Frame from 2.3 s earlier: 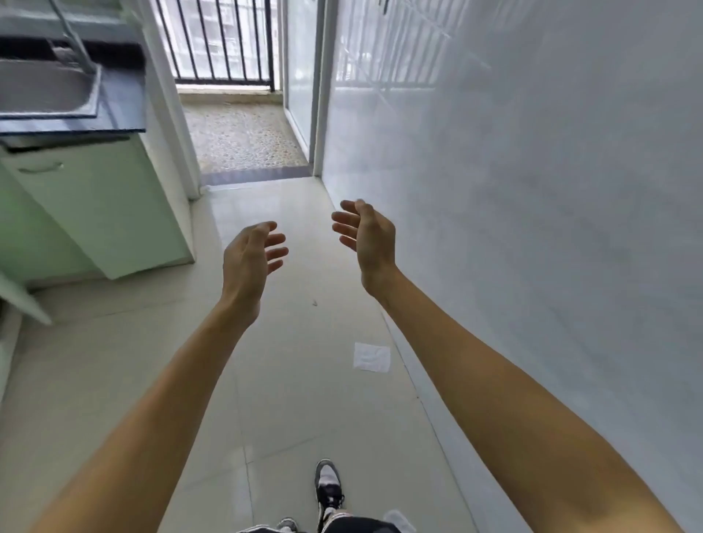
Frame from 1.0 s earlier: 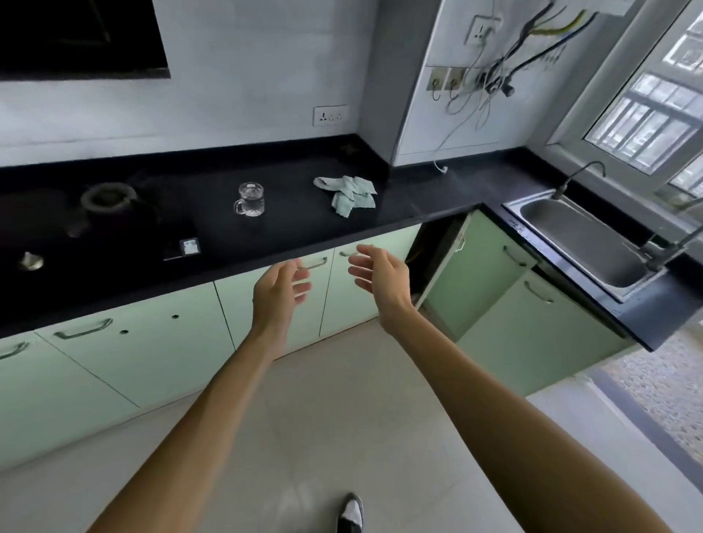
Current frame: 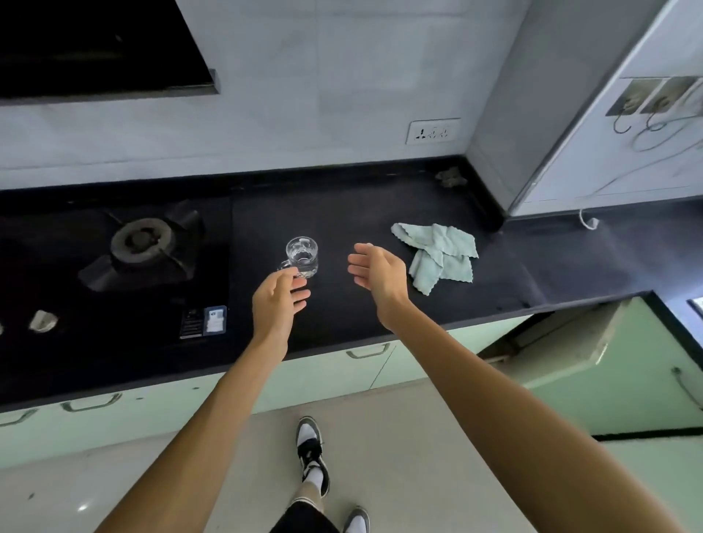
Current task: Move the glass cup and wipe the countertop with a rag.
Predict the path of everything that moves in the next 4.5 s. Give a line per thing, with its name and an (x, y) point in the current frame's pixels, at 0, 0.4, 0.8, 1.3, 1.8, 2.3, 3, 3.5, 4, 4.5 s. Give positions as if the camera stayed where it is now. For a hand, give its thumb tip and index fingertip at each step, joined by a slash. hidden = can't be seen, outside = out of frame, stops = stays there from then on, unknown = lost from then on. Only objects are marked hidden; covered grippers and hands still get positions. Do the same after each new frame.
clear glass mug: (302, 257) (302, 257) (302, 257) (303, 257) (304, 255) (321, 223) (331, 202) stops
light green rag: (439, 253) (439, 253) (439, 253) (439, 253) (439, 253) (439, 253) (439, 253) (439, 253) (437, 254) (337, 258)
left hand: (291, 274)/(300, 269) (269, 249)/(278, 243) (275, 260)/(277, 256) (283, 265)/(286, 263) (285, 262)/(287, 261) (301, 231)/(304, 230) (314, 209)/(317, 209) (343, 225)/(336, 227) (383, 223)/(386, 227) (283, 245)/(286, 240)
right hand: (369, 252)/(354, 247) (339, 225)/(327, 221) (335, 225)/(325, 222) (333, 235)/(324, 232) (342, 232)/(332, 230) (356, 221)/(346, 220) (364, 211)/(355, 210) (388, 218)/(381, 215) (417, 245)/(419, 236) (313, 259)/(303, 253)

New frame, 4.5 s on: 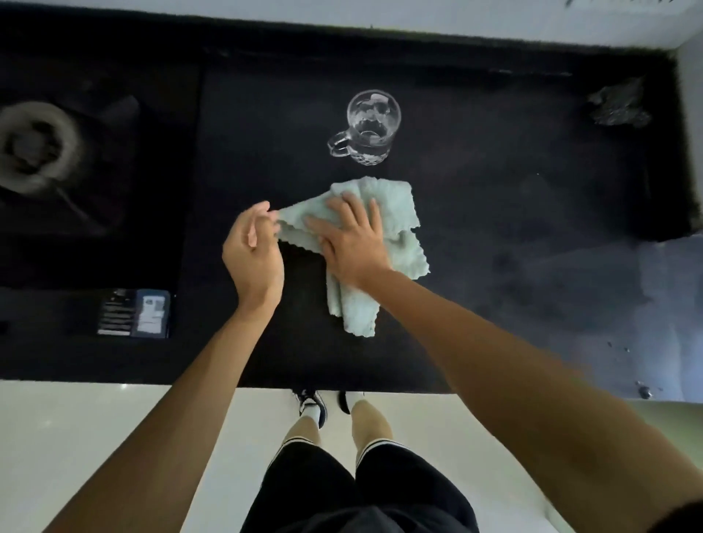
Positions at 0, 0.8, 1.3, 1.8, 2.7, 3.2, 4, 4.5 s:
light green rag: (360, 242) (301, 222) (307, 262) (375, 272) (364, 317) (330, 324) (255, 274) (472, 241)
left hand: (263, 220)/(272, 205) (179, 242)/(193, 225) (188, 256)/(199, 236) (314, 285)/(320, 263) (284, 304)/(288, 281) (225, 324)/(230, 303) (171, 289)/(177, 265) (263, 271)/(270, 253)
right hand: (320, 234)/(307, 216) (257, 209)/(253, 186) (261, 254)/(255, 228) (347, 265)/(339, 233) (322, 321)/(315, 295) (287, 320)/(289, 292) (208, 272)/(205, 250) (440, 220)/(448, 199)

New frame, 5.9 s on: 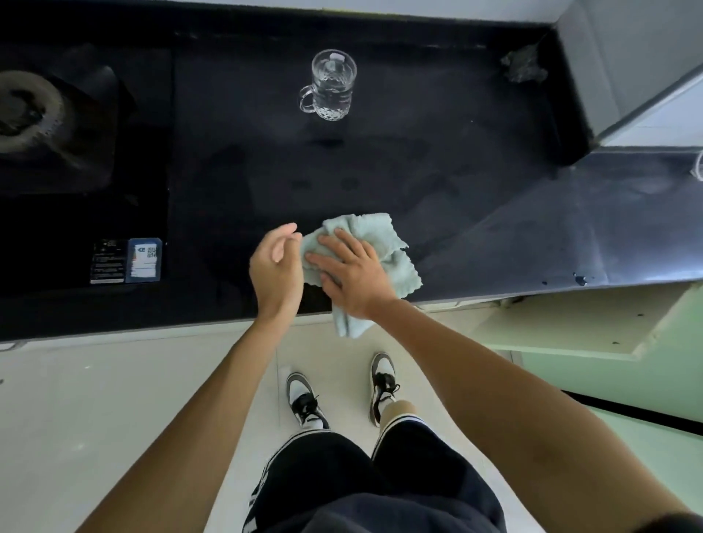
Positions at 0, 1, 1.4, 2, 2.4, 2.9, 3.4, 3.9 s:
light green rag: (360, 267) (473, 129) (411, 215) (469, 158) (449, 214) (555, 209) (488, 256) (407, 211)
left hand: (295, 241)/(302, 225) (414, 135)/(419, 126) (405, 130)/(411, 116) (410, 161)/(413, 151) (442, 139)/(447, 129) (474, 169)/(480, 160) (428, 212)/(433, 202) (334, 202)/(337, 191)
right hand: (324, 274)/(314, 262) (453, 110)/(447, 95) (380, 209)/(376, 187) (449, 139)/(445, 125) (420, 213)/(411, 200) (534, 191)/(532, 177) (463, 242)/(464, 225) (379, 199)/(372, 180)

